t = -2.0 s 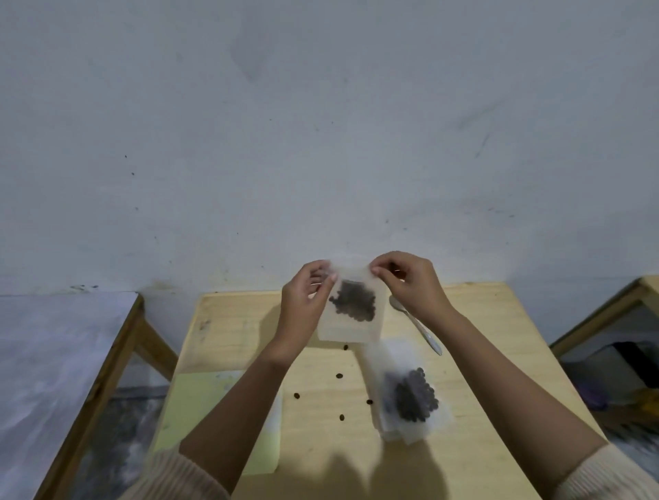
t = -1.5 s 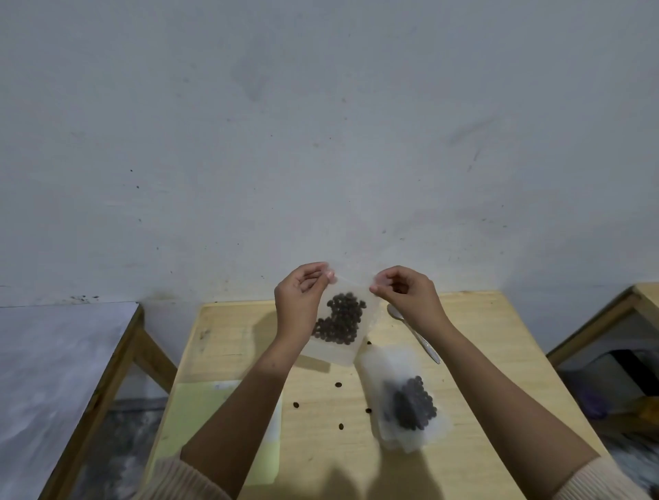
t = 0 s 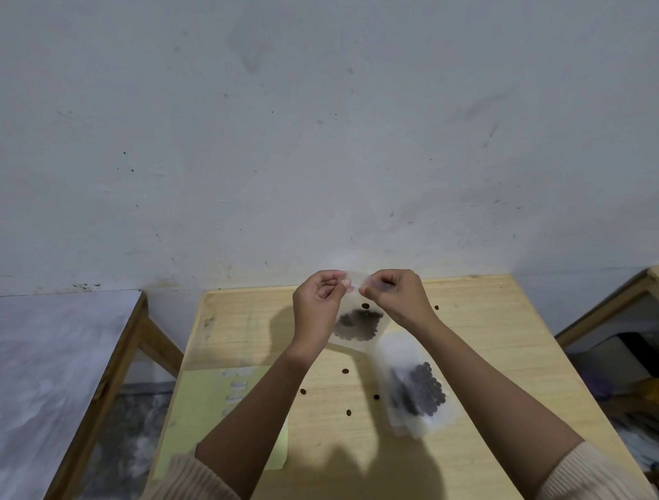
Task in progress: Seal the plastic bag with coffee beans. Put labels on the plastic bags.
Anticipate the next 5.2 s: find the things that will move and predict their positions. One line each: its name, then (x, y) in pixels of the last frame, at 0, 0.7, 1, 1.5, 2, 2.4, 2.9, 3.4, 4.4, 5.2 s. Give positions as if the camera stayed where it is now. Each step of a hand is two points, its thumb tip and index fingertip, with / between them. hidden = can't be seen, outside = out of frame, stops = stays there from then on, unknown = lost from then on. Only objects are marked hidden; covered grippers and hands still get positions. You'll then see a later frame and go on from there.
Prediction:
clear zip bag of coffee beans: (357, 318) (360, 320) (356, 323) (376, 317) (358, 315) (250, 328) (155, 377) (160, 383) (183, 346) (183, 341)
small white sticker label: hidden hidden hidden hidden hidden hidden (234, 385) (231, 386) (195, 316) (183, 309)
left hand: (347, 282)/(344, 275) (351, 289)/(350, 281) (342, 286)/(341, 276) (364, 283)/(362, 274) (333, 272)/(329, 253) (217, 300)/(207, 285) (123, 348)/(114, 336) (136, 352)/(132, 338) (176, 310)/(170, 292) (164, 307)/(157, 290)
right hand: (358, 288)/(362, 291) (357, 291)/(365, 297) (391, 303)/(390, 298) (404, 292)/(404, 290) (378, 272)/(380, 267) (294, 295)/(291, 293) (245, 387)/(244, 381) (238, 390)/(230, 387) (197, 314)/(197, 317) (187, 311)/(235, 287)

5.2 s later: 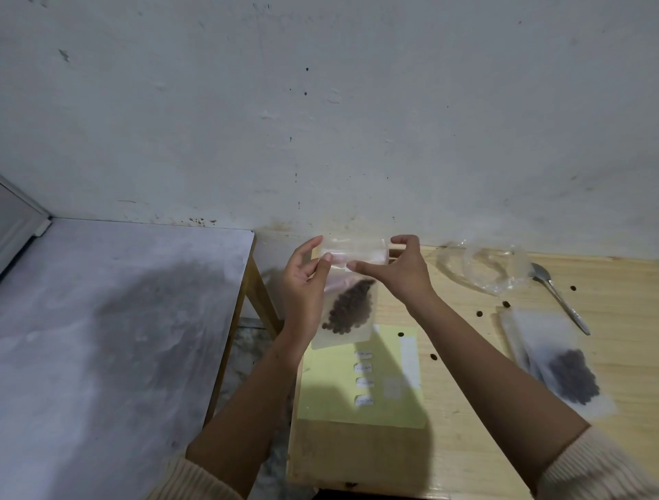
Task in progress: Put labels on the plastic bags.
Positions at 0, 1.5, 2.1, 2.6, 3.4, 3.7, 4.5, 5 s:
clear zip bag of coffee beans: (349, 295) hidden (357, 278) (357, 278) (357, 278) (357, 278) hidden hidden
clear zip bag of coffee beans: (564, 367) (564, 367) (556, 363) (489, 307) (270, 367) (280, 353) (348, 319) (354, 318)
small white sticker label: (341, 260) hidden (355, 254) (355, 254) (355, 254) (355, 254) hidden hidden
small white sticker label: (364, 354) hidden hidden hidden (358, 351) (353, 329) (348, 287) (350, 284)
left hand: (329, 257)/(321, 237) (383, 257)/(377, 242) (545, 352)/(512, 317) (480, 281)/(457, 250) (262, 343)/(246, 320) (272, 330)/(255, 303) (346, 293)/(330, 260) (350, 286)/(336, 253)
right hand: (349, 263)/(387, 242) (423, 262)/(426, 252) (572, 358)/(587, 347) (505, 299)/(519, 279) (365, 354)/(357, 348) (359, 331)/(359, 335) (352, 285)/(355, 279) (351, 282)/(363, 277)

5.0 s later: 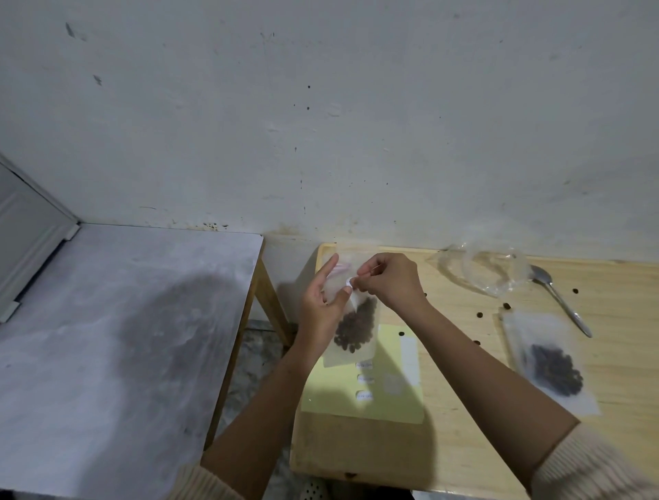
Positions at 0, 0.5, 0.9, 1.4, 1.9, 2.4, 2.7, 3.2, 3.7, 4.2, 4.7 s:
clear zip bag of coffee beans: (352, 314) (356, 295) (369, 281) (362, 278) (359, 277) stops
clear zip bag of coffee beans: (551, 364) (551, 364) (551, 364) (551, 364) (551, 364) (551, 364) (545, 361) (504, 324) (306, 333) (285, 353) (325, 345)
small white sticker label: (350, 283) (353, 266) (366, 258) (362, 255) (355, 258) stops
small white sticker label: (364, 364) (364, 364) (364, 364) (364, 364) (364, 364) (364, 364) (364, 364) (364, 364) (364, 364) (361, 363) (350, 312)
left hand: (350, 285)/(336, 254) (347, 261)/(334, 240) (360, 256)/(350, 234) (351, 259)/(343, 239) (347, 260)/(333, 247) (506, 327)/(494, 308) (531, 365)/(512, 339) (500, 317)/(477, 290) (292, 319)/(276, 294) (274, 339)/(255, 314) (314, 334)/(291, 297)
right hand: (351, 281)/(362, 276) (359, 267)/(364, 260) (371, 256)/(377, 250) (377, 270)/(388, 258) (375, 272)/(379, 259) (563, 333)/(572, 322) (572, 375)/(591, 365) (527, 342)/(546, 328) (378, 352)/(370, 344) (361, 366)/(355, 363) (355, 308)/(350, 308)

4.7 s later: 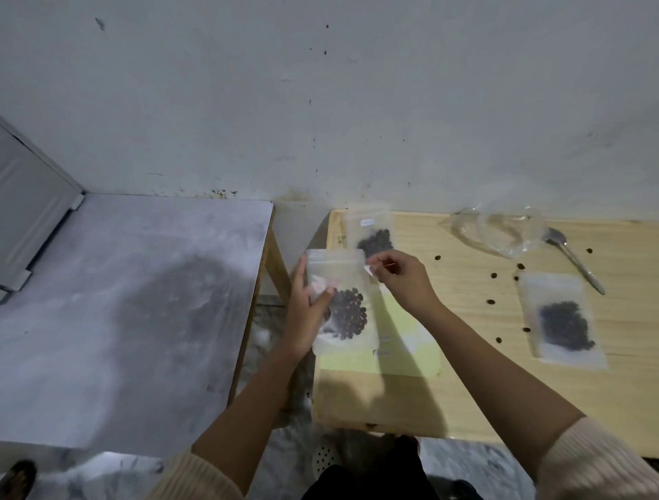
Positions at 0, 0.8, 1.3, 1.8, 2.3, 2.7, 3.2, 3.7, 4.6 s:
clear zip bag of coffee beans: (343, 303) (366, 308) (366, 307) (366, 295) (366, 287) (371, 282) (375, 248) (372, 242) (372, 232)
small white sticker label: (369, 269) (364, 272) (363, 271) (360, 272) (363, 259) (368, 260) (373, 224) (369, 220) (369, 218)
left hand: (332, 292)/(308, 257) (361, 294)/(341, 249) (366, 289)/(341, 243) (358, 283)/(337, 245) (361, 261)/(340, 248) (359, 257)/(351, 247) (354, 217)/(341, 212) (363, 229)/(344, 217) (547, 318)/(526, 283)
right hand: (374, 266)/(368, 265) (365, 268)/(366, 265) (365, 268)/(367, 263) (362, 272)/(372, 267) (367, 258)/(371, 263) (378, 259)/(376, 266) (396, 246)/(402, 235) (389, 233)/(386, 224) (583, 335)/(602, 319)

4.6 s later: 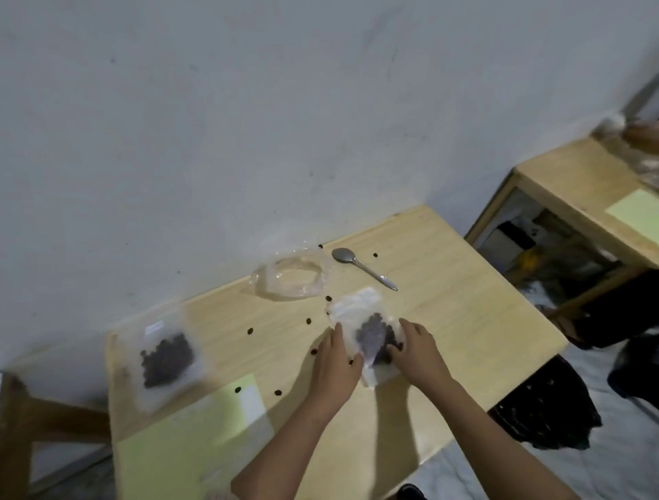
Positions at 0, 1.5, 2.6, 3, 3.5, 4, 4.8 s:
clear zip bag of coffee beans: (369, 335) outside (138, 471) (142, 469) (124, 478) (140, 441) (168, 346)
small white sticker label: hidden (206, 475) (113, 423) (110, 423) (100, 431) (129, 398) (158, 316)
left hand: (358, 348)/(333, 319) outside (131, 461)/(95, 419) (136, 458)/(101, 414) (106, 448)/(79, 420) (112, 401)/(99, 392) (155, 337)/(135, 325)
right hand: (391, 345)/(400, 319) (208, 477)/(203, 482) (111, 424)/(114, 415) (107, 423)/(116, 413) (95, 432)/(120, 400) (142, 391)/(143, 374) (192, 325)/(187, 324)

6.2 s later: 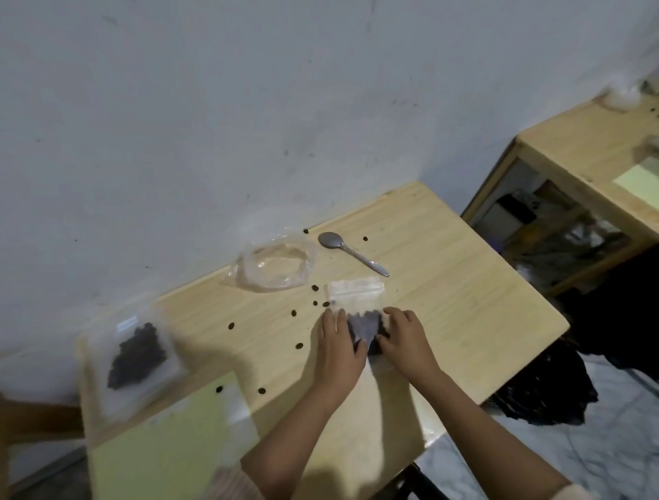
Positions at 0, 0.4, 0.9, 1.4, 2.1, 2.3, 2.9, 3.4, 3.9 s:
clear zip bag of coffee beans: (361, 322) (324, 317) (122, 452) outside (129, 484) (134, 473) (141, 468) (142, 450) (164, 406)
small white sticker label: outside outside outside outside outside outside outside (29, 489) (80, 407)
left hand: (362, 334)/(339, 306) (305, 317)/(298, 290) (60, 496)/(46, 461) outside outside/(27, 488) outside/(32, 479) outside/(36, 472) (62, 485)/(37, 459) (92, 392)/(84, 379)
right hand: (382, 336)/(385, 309) (342, 325)/(346, 302) (178, 462)/(164, 459) (199, 499)/outside (41, 493)/(25, 495) (44, 488)/(34, 482) (63, 467)/(50, 467) (53, 462)/(103, 400) (122, 382)/(133, 350)

